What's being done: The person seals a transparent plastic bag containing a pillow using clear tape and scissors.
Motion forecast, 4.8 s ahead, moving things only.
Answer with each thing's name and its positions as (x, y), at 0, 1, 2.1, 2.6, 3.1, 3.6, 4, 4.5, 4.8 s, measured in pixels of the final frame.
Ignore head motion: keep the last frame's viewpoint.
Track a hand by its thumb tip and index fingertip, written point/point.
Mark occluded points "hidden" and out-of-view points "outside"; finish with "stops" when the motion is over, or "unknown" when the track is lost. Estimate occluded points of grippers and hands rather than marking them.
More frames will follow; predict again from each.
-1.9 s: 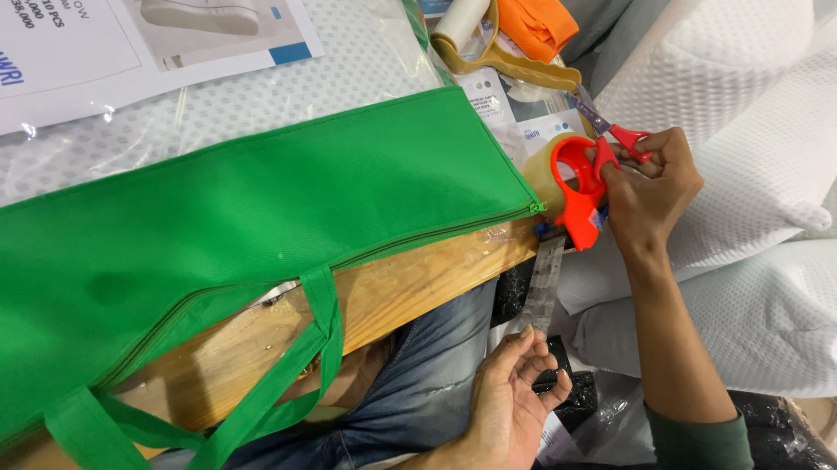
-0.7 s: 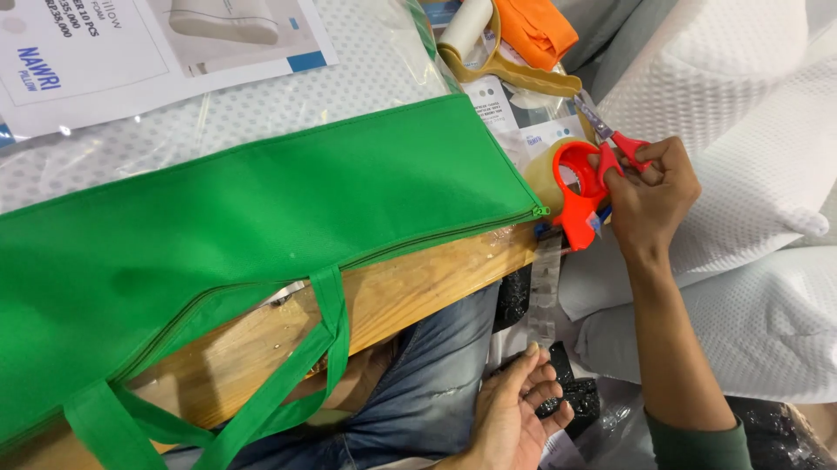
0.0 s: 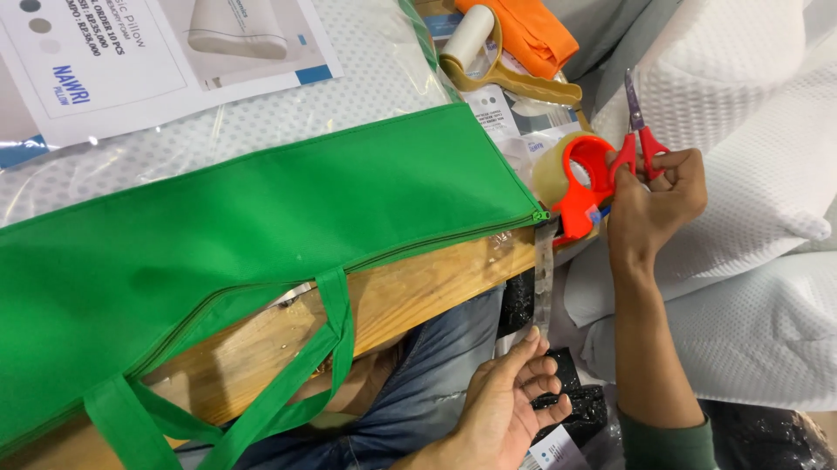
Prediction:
red-handled scissors: (638, 133) (629, 147) (631, 313) (611, 345) (604, 345) (600, 341) (600, 341) (605, 339) (608, 339)
red tape dispenser with clear tape roll: (577, 180) (569, 185) (567, 203) stops
left hand: (536, 328)/(546, 348) (546, 329)/(558, 335) (544, 337)/(558, 339) (548, 343)/(558, 343) stops
right hand: (622, 163)/(651, 177) (621, 187)/(634, 196) (627, 358)/(666, 338) (609, 392)/(704, 332) (600, 393)/(692, 326) (599, 385)/(694, 328) (605, 385)/(690, 322) (611, 383)/(692, 323) (619, 379)/(693, 328)

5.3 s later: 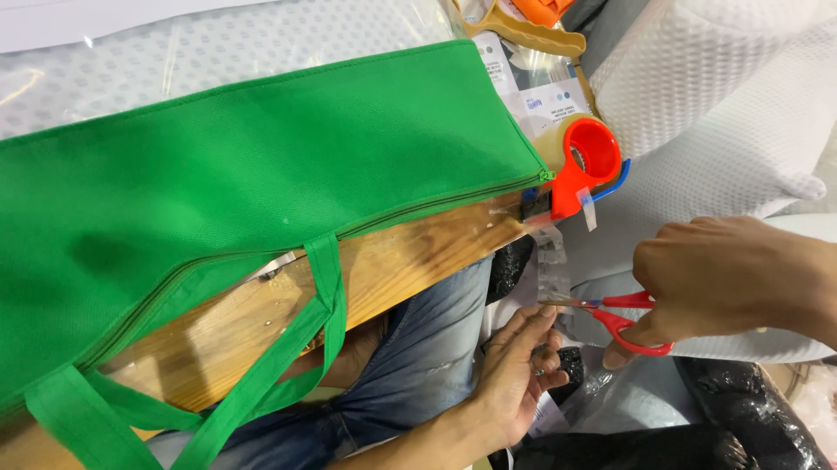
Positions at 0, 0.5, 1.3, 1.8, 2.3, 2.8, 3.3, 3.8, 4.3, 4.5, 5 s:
red-handled scissors: (604, 309) (607, 313) (609, 312) (603, 313) (602, 310) (597, 311) (598, 311) (599, 311) (590, 310) stops
left hand: (553, 309)/(555, 310) (551, 311)/(560, 316) (547, 308)/(553, 309) (549, 310)/(556, 312) (548, 311)/(555, 311) (551, 312)/(561, 313) (548, 311)/(557, 314) (546, 312)/(555, 314) (543, 314)/(552, 317) (540, 314)/(547, 320) (537, 315)/(542, 321)
right hand: (605, 360)/(708, 304) (605, 370)/(717, 302) (600, 366)/(703, 328) (596, 366)/(695, 322) (597, 366)/(692, 305) (598, 363)/(684, 304) (608, 359)/(677, 280) (629, 333)/(684, 294) (592, 362)/(676, 318) (596, 357)/(679, 311) (603, 352)/(672, 297)

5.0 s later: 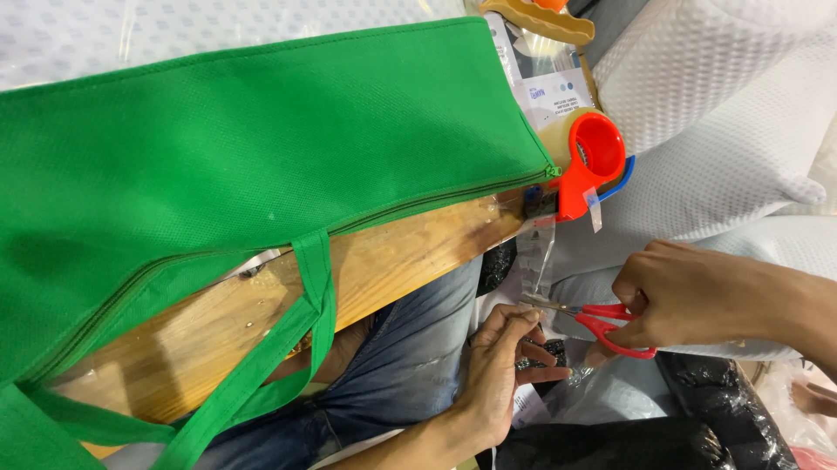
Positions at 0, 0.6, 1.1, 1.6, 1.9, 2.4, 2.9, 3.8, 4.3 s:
red-handled scissors: (586, 315) (594, 284) (583, 310) (592, 322) (579, 353) (465, 274) (348, 255) stops
long strip of clear tape: (536, 258) (539, 250) (539, 250) (545, 254) (541, 247) (546, 251) (550, 255) (548, 241) (564, 242)
small piece of clear tape: hidden (537, 318) (489, 289) hidden hidden hidden hidden (555, 273) (569, 275)
left hand: (533, 314)/(538, 321) (536, 322)/(531, 334) (497, 314)/(485, 291) (535, 287)/(514, 247) (525, 271)/(497, 234) (513, 289)/(506, 256) (516, 294)/(523, 264) (521, 286)/(526, 267) (539, 289)/(550, 267)
right hand: (598, 354)/(672, 300) (607, 309)/(678, 290) (612, 327)/(672, 310) (592, 377)/(653, 333) (595, 417)/(612, 349) (491, 299)/(534, 272) (381, 281)/(407, 266) (550, 273)/(557, 242) (577, 276)/(579, 277)

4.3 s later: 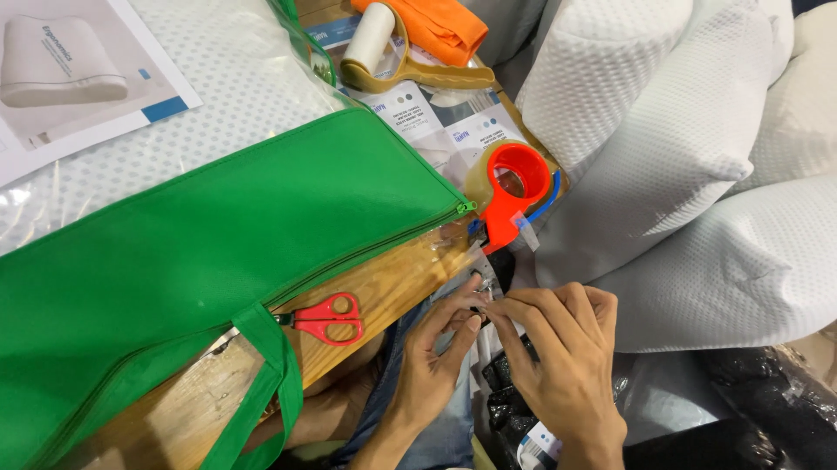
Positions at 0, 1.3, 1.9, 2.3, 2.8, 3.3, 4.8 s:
small piece of clear tape: (481, 308) (532, 225) stops
left hand: (475, 323)/(488, 298) (464, 316)/(457, 283) (465, 319)/(458, 285) (466, 319)/(459, 285) (478, 318)/(469, 298) (477, 316)/(471, 309) (485, 332)/(487, 334)
right hand: (494, 306)/(494, 307) (545, 209)/(556, 228) (531, 208)/(563, 238) (528, 207)/(556, 237) (511, 318)/(510, 313) (507, 317)/(509, 325) (515, 322)/(512, 329)

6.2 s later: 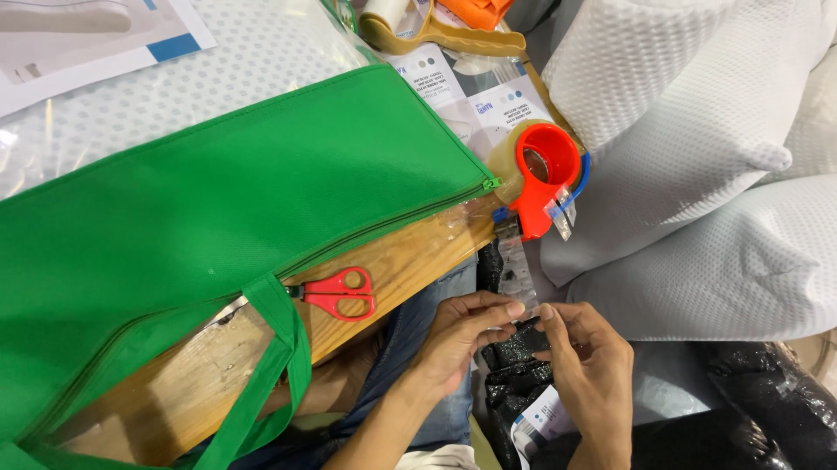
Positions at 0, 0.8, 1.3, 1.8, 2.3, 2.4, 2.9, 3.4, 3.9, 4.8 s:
red-handled scissors: (315, 292) (315, 292) (315, 292) (315, 292) (315, 292) (315, 292) (321, 293) (534, 349) (467, 340) (452, 315)
long strip of clear tape: (515, 274) (498, 273) (495, 252) (494, 258) (488, 270) (488, 276) (505, 264) (487, 264) (480, 263) (479, 256)
left hand: (520, 310)/(520, 307) (482, 278)/(515, 312) (484, 336)/(440, 339) (466, 333)/(459, 273) (471, 312)/(475, 310) (469, 311)/(469, 309) (482, 332)/(478, 312) (464, 311)/(472, 299) (448, 295)/(453, 291) (442, 298)/(444, 291)
right hand: (544, 311)/(536, 315) (515, 250)/(533, 245) (505, 254)/(519, 251) (492, 284)/(506, 282) (495, 287)/(503, 281) (532, 292)/(527, 290) (357, 290)/(359, 301) (522, 365)/(526, 356) (486, 382)/(463, 348) (463, 351)/(439, 313)

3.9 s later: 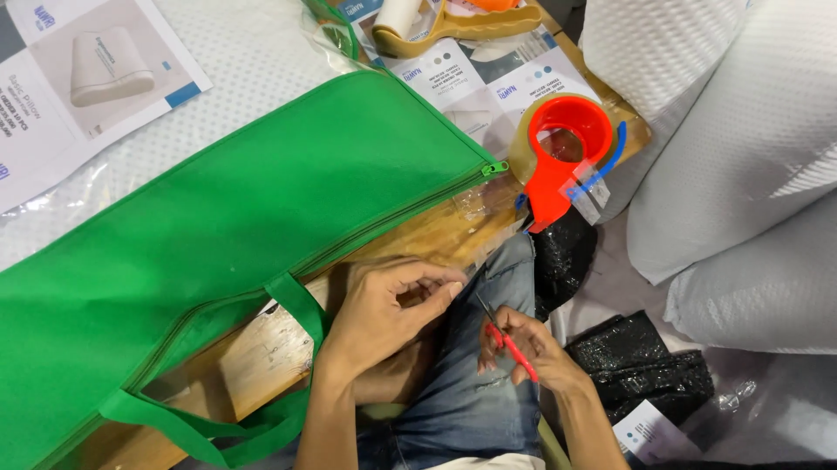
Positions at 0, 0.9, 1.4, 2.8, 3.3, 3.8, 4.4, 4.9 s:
red-handled scissors: (501, 337) (488, 310) (486, 309) (489, 311) (485, 309) (483, 308) stops
left hand: (457, 287)/(465, 283) (456, 290)/(459, 284) (454, 289)/(455, 283) (451, 286)/(453, 273) (450, 285)/(461, 279) (447, 279)/(460, 258) (448, 287)/(451, 263) (448, 286)/(441, 265)
right hand: (516, 382)/(501, 345) (496, 348)/(477, 309) (486, 340)/(478, 311) (490, 361)/(472, 304) (486, 360)/(467, 303) (492, 364)/(468, 302) (486, 354)/(467, 305) (485, 352)/(465, 303)

